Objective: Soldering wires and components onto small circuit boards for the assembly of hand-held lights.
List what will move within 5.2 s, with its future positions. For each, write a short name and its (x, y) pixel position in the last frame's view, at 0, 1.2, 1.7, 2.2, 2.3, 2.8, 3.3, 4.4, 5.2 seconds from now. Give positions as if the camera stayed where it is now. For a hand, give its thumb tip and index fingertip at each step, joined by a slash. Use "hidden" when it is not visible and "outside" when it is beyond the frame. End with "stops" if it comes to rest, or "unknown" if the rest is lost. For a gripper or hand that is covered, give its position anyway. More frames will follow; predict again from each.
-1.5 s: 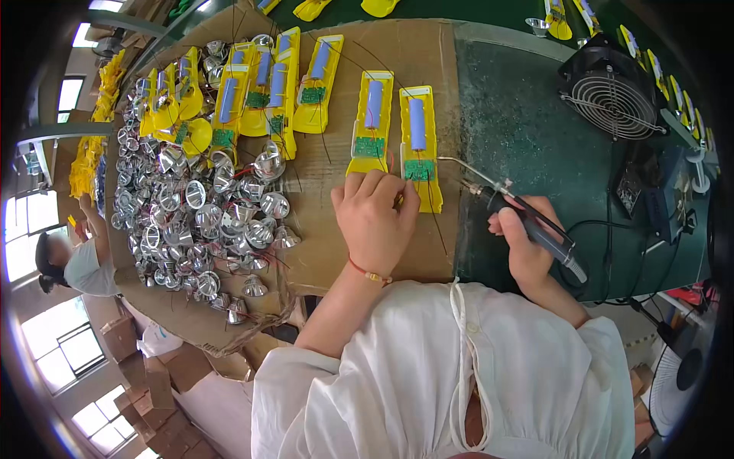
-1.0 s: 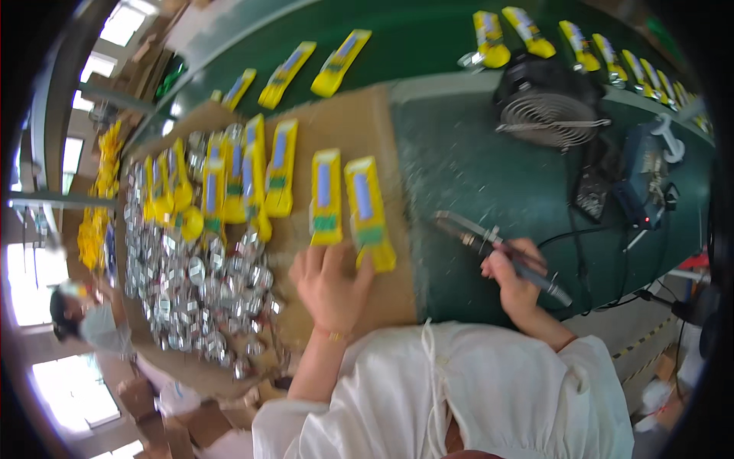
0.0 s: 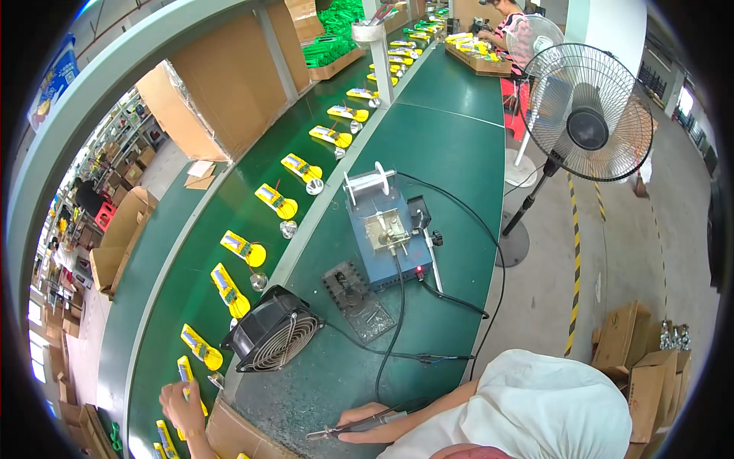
soldering iron with solder feed tube: (365, 423) (374, 404) outside (369, 458) outside (369, 457) (367, 458) (373, 422) (377, 419)
yellow light housing with battery: (192, 387) (224, 311) stops
silver reflector cup with wires: hidden outside outside outside outside outside outside (196, 396) (196, 396)
left hand: (194, 385)/(186, 386) outside outside outside outside outside outside outside (184, 362)/(180, 366)
right hand: (344, 436)/(343, 432) (359, 411)/(356, 403) outside outside outside outside/(350, 456) outside (356, 429)/(355, 420) (364, 430)/(360, 420)

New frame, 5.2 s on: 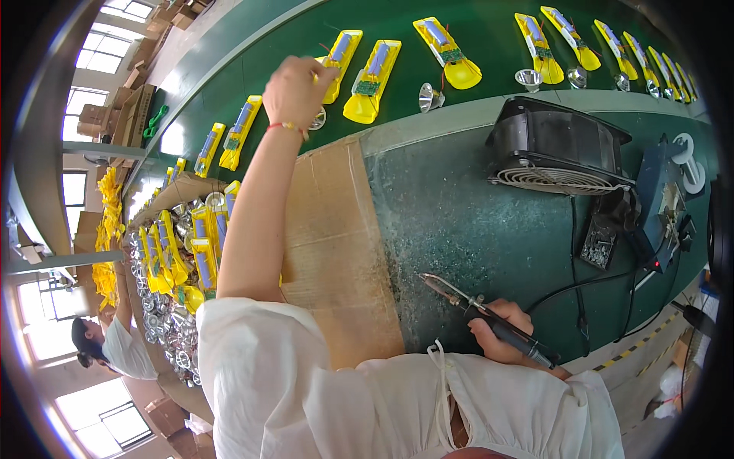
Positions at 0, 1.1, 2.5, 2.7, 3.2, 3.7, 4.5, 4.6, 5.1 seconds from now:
soldering iron with solder feed tube: (499, 327) (520, 310) (467, 343) (459, 340) (459, 337) (452, 334) (497, 322) (509, 317) (502, 312)
yellow light housing with battery: (279, 113) (279, 113) (279, 113) (279, 113) (279, 113) (279, 113) (351, 271) (351, 274) (380, 47)
silver reflector cup with wires: hidden (252, 311) hidden hidden hidden (338, 330) (332, 327) (347, 344) (347, 344)
left hand: (336, 70)/(321, 72) (269, 309)/(245, 296) (349, 312)/(351, 310) (347, 308)/(345, 311) (349, 308)/(347, 311) (352, 310)/(349, 312) (346, 310)/(344, 315) (323, 307)/(328, 299) (411, 77)/(402, 79)
right hand: (472, 322)/(484, 311) (497, 296)/(500, 286) (433, 332)/(441, 319) (423, 329)/(433, 318) (424, 324)/(432, 313) (418, 322)/(424, 311) (474, 309)/(480, 300) (487, 305)/(492, 296) (473, 302)/(481, 296)

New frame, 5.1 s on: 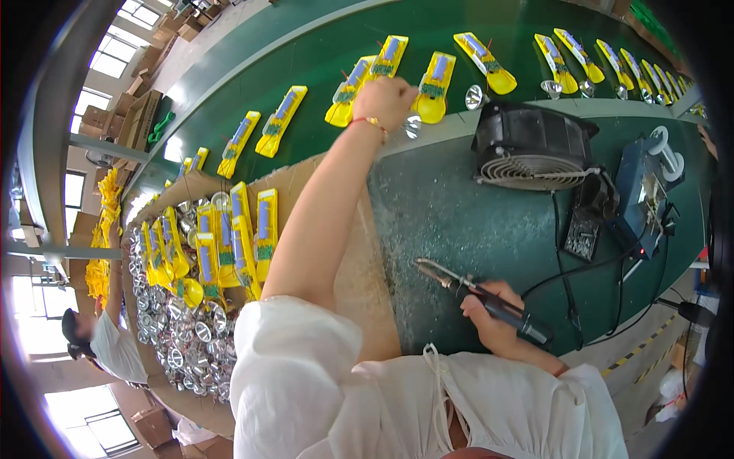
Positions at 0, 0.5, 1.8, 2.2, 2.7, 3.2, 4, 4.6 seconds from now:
soldering iron with solder feed tube: (495, 306) (501, 309) (486, 333) (481, 343) (470, 345) (455, 347) (462, 343) (451, 338)
yellow light housing with battery: (385, 64) (449, 51) stops
yellow light housing with battery: (350, 90) (340, 136) (354, 288) stops
left hand: (412, 92)/(403, 94) (350, 133)/(324, 115) (338, 333)/(321, 320) (338, 322)/(331, 315) (323, 330)/(320, 321) (357, 317)/(354, 316) stops
right hand: (468, 298)/(475, 291) (471, 301)/(480, 292) (459, 321)/(464, 309) (453, 332)/(460, 320) (439, 336)/(447, 326) (420, 339)/(427, 328) (431, 331)/(437, 320) (417, 329)/(424, 319)

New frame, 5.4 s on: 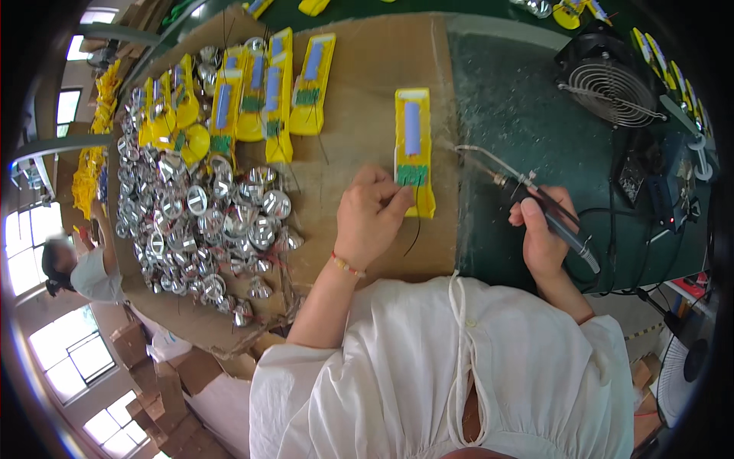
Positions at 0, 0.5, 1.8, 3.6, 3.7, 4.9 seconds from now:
soldering iron with solder feed tube: (554, 223) (541, 210) (531, 199) (526, 190) stops
yellow light housing with battery: (414, 151) outside stops
yellow light housing with battery: hidden outside (702, 270) stops
left hand: (406, 192)/(405, 195) outside unknown
right hand: (526, 201)/(531, 192) (516, 195)/(524, 191) (509, 181)/(515, 177) (504, 173)/(506, 168) (503, 174)/(505, 168) (498, 174)/(501, 169)

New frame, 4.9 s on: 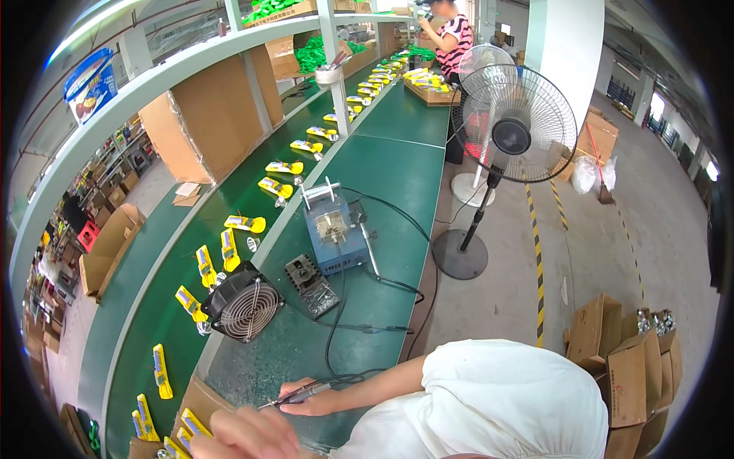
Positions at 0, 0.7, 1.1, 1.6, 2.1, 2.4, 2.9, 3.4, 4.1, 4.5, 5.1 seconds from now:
soldering iron with solder feed tube: (303, 394) (301, 394) (301, 393) (301, 392) (304, 388) (300, 385) (303, 382) (303, 381) (311, 373) (307, 373) (304, 419)
yellow light housing with battery: (197, 427) (197, 427) (202, 432) (204, 433) (251, 449) stops
left hand: outside (222, 446)/(228, 450) (227, 445)/(212, 440) (225, 440)/(199, 434) outside outside outside outside outside outside outside
right hand: (283, 408)/(286, 402) (282, 408)/(284, 402) (282, 405)/(283, 398) (282, 404)/(282, 398) (282, 401)/(284, 394) (281, 400)/(284, 392) (283, 397)/(287, 390) (284, 396)/(288, 389) (293, 380)/(294, 374) (292, 379)/(291, 373) (294, 431)/(289, 423)

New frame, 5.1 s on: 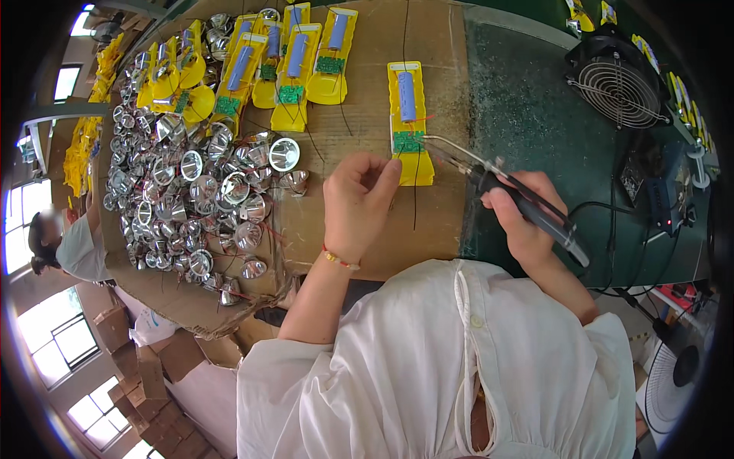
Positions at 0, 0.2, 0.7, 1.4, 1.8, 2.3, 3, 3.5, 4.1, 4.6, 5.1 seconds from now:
soldering iron with solder feed tube: (528, 209) (514, 199) (522, 196) (533, 205) (525, 206) (523, 209) (573, 204) (552, 203) (543, 196) (549, 182) (552, 179)
yellow light housing with battery: (409, 123) (409, 123) (409, 123) (409, 123) (409, 123) (409, 123) (430, 98) (568, 3) (602, 18) stops
yellow light housing with battery: outside outside outside outside outside outside outside outside outside (463, 91) (442, 120)
silver reflector cup with wires: hidden (395, 207) (397, 207) (403, 210) (397, 209) (397, 210) (392, 197) (529, 36) hidden hidden hidden
left hand: (392, 163)/(387, 171) (397, 162)/(391, 168) (396, 163)/(390, 169) (408, 164)/(396, 156) (400, 168)/(392, 166) (399, 164)/(392, 166) (401, 148)/(394, 157) outside (392, 26)/(399, 0) (366, 142)/(304, 98) (302, 171)/(265, 152)
right hand: (496, 193)/(503, 180) (477, 180)/(486, 173) (489, 176)/(491, 170) (506, 182)/(509, 175) (495, 186)/(500, 178) (492, 189)/(497, 182) (556, 188)/(558, 187) (531, 183)/(538, 181) (535, 170)/(531, 166) (540, 162)/(533, 159) (542, 156)/(535, 158)

